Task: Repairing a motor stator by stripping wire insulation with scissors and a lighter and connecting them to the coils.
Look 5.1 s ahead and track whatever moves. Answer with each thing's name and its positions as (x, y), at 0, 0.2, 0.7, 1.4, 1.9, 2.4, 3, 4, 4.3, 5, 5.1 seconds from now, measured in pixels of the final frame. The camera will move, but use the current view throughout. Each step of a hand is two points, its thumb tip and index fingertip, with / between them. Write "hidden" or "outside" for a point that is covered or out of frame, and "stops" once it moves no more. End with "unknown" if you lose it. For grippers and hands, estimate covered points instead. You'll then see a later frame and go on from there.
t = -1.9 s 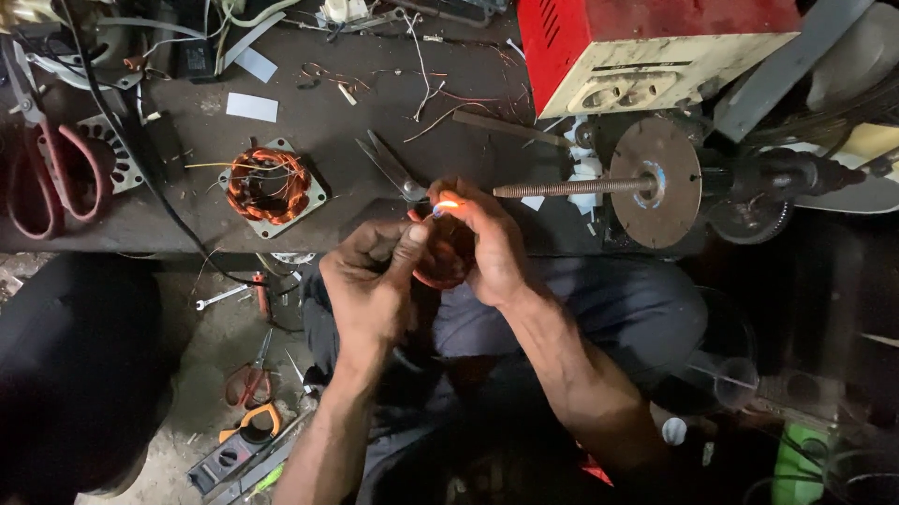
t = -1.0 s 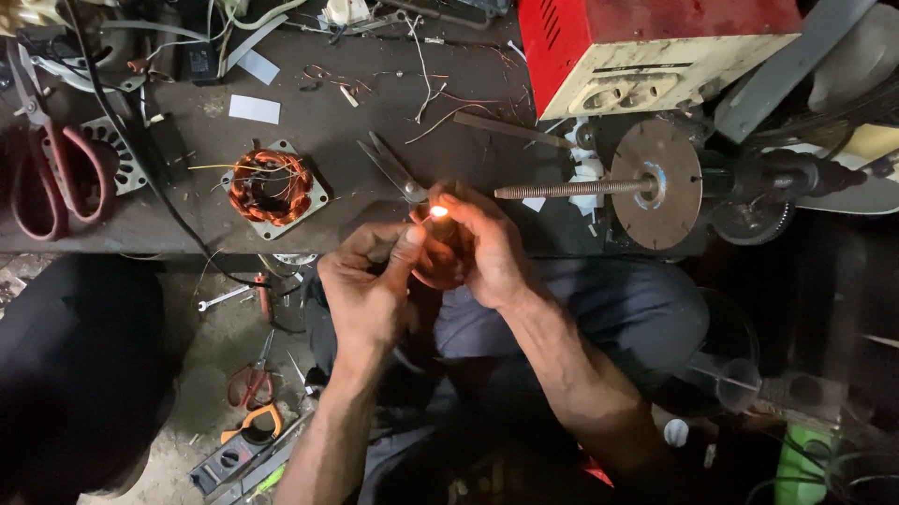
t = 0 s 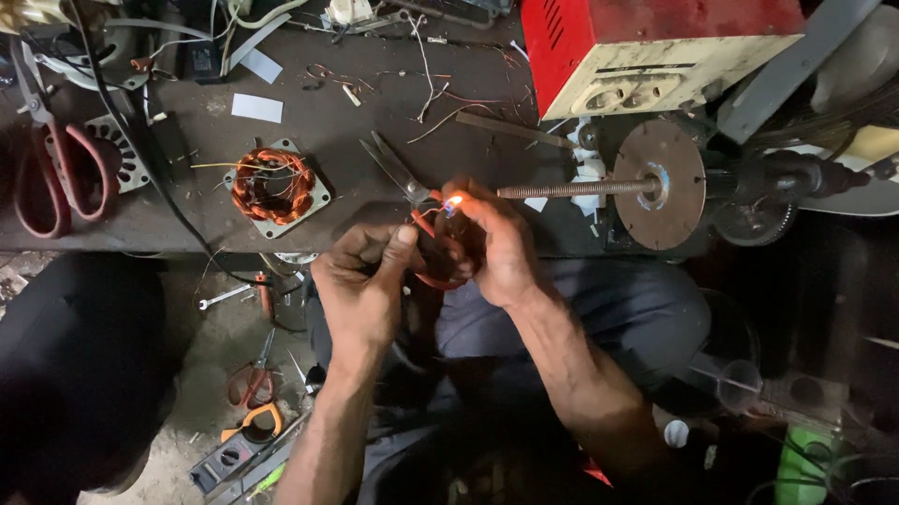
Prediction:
small lighter: (457, 229) (455, 229) (449, 232) (444, 234) (455, 234) (469, 245) (421, 307) hidden hidden hidden hidden
short thin wire piece: (423, 219) (424, 219) (427, 221) (425, 223) (423, 222) (420, 225) (386, 289) (83, 426) (128, 394) (253, 393) (255, 394)
left hand: (416, 225)/(420, 241) (414, 224)/(418, 239) (418, 226)/(422, 235) (420, 221)/(429, 247) (414, 230)/(422, 249) (410, 235)/(413, 250) (385, 295)/(385, 300) (82, 441)/(98, 454) (136, 407)/(152, 414) (247, 403)/(271, 407) (251, 403)/(274, 410)
right hand: (465, 194)/(448, 201) (458, 194)/(445, 206) (446, 200)/(438, 211) (444, 205)/(426, 214) (458, 200)/(433, 206) (476, 205)/(466, 204) (403, 282)/(387, 276) (5, 195)/outside outside/(31, 321) (269, 397)/(287, 401) (282, 391)/(291, 389)

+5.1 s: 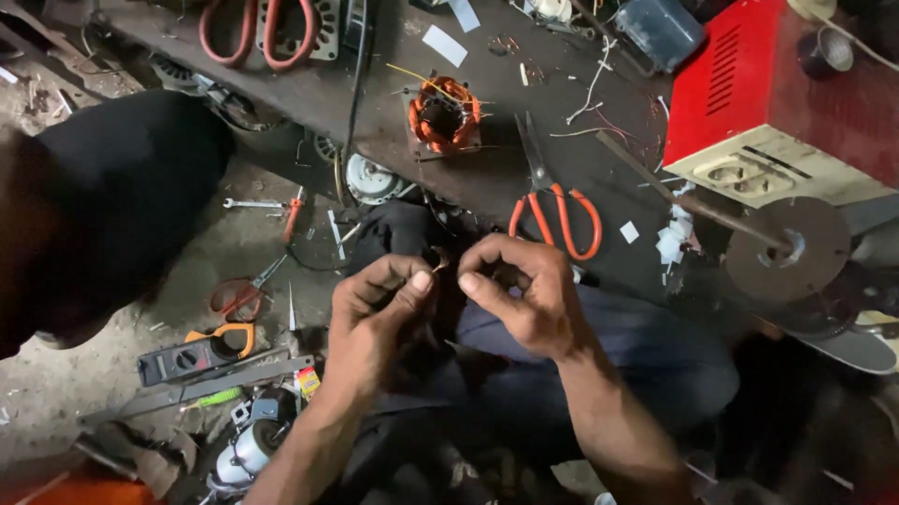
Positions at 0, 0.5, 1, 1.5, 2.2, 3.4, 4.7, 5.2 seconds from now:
short thin wire piece: (437, 268) (450, 273) (443, 272) (433, 276) (432, 279) (452, 285) (490, 146) (481, 137)
left hand: (434, 273)/(443, 289) (444, 278)/(449, 296) (439, 275)/(446, 291) (440, 295)/(427, 244) (426, 290)/(431, 280) (441, 295)/(452, 295) (477, 144)/(473, 149) (469, 144)/(469, 152)
right hand: (461, 275)/(460, 279) (466, 278)/(467, 277) (450, 269)/(451, 274) (437, 270)/(438, 274) (443, 271)/(441, 276) (459, 274)/(463, 288) (510, 146)/(511, 138) (491, 123)/(495, 115)

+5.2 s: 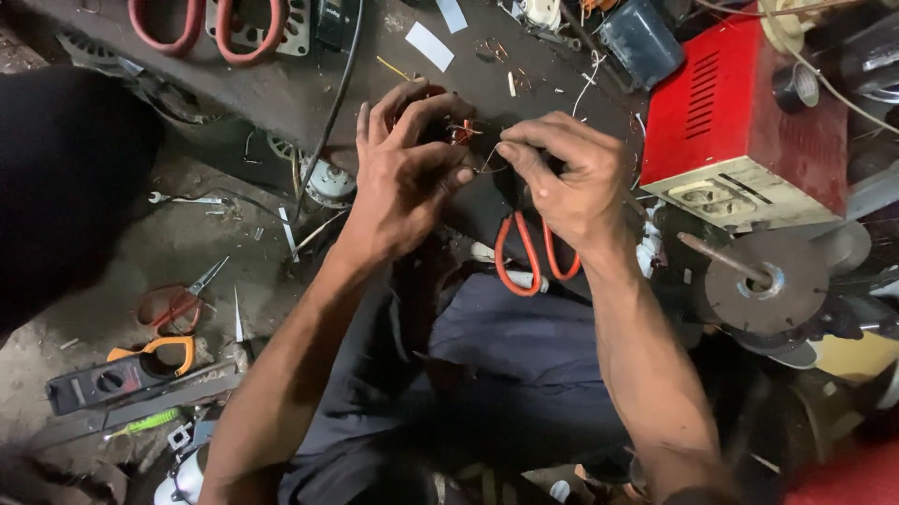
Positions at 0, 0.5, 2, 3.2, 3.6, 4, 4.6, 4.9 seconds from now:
right hand: (498, 147)/(503, 138) (489, 151)/(492, 144) (506, 169)/(494, 164) (495, 200)/(486, 199) (500, 192)/(490, 186) (512, 164)/(502, 154) (498, 196)/(488, 193) (510, 165)/(497, 163)

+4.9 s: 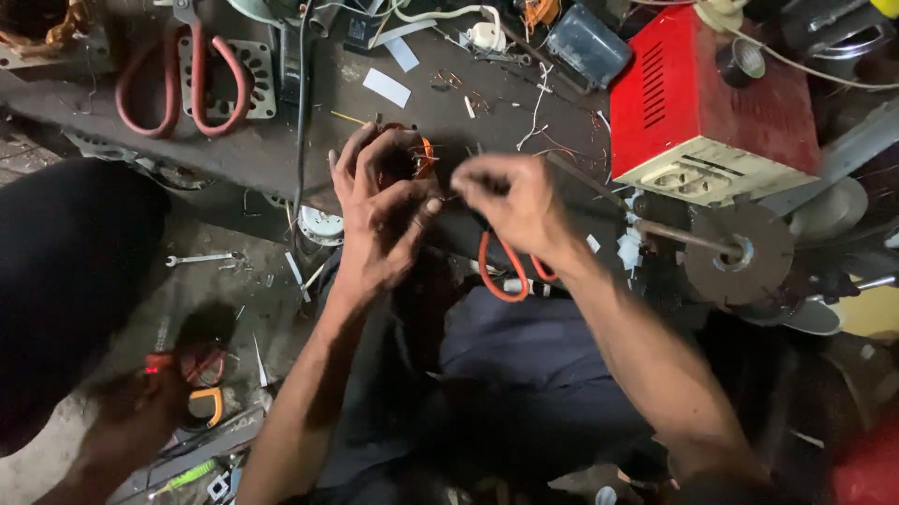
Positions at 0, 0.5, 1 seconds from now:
right hand: (466, 191)/(454, 190) (455, 213)/(459, 185) (447, 207)/(452, 186)

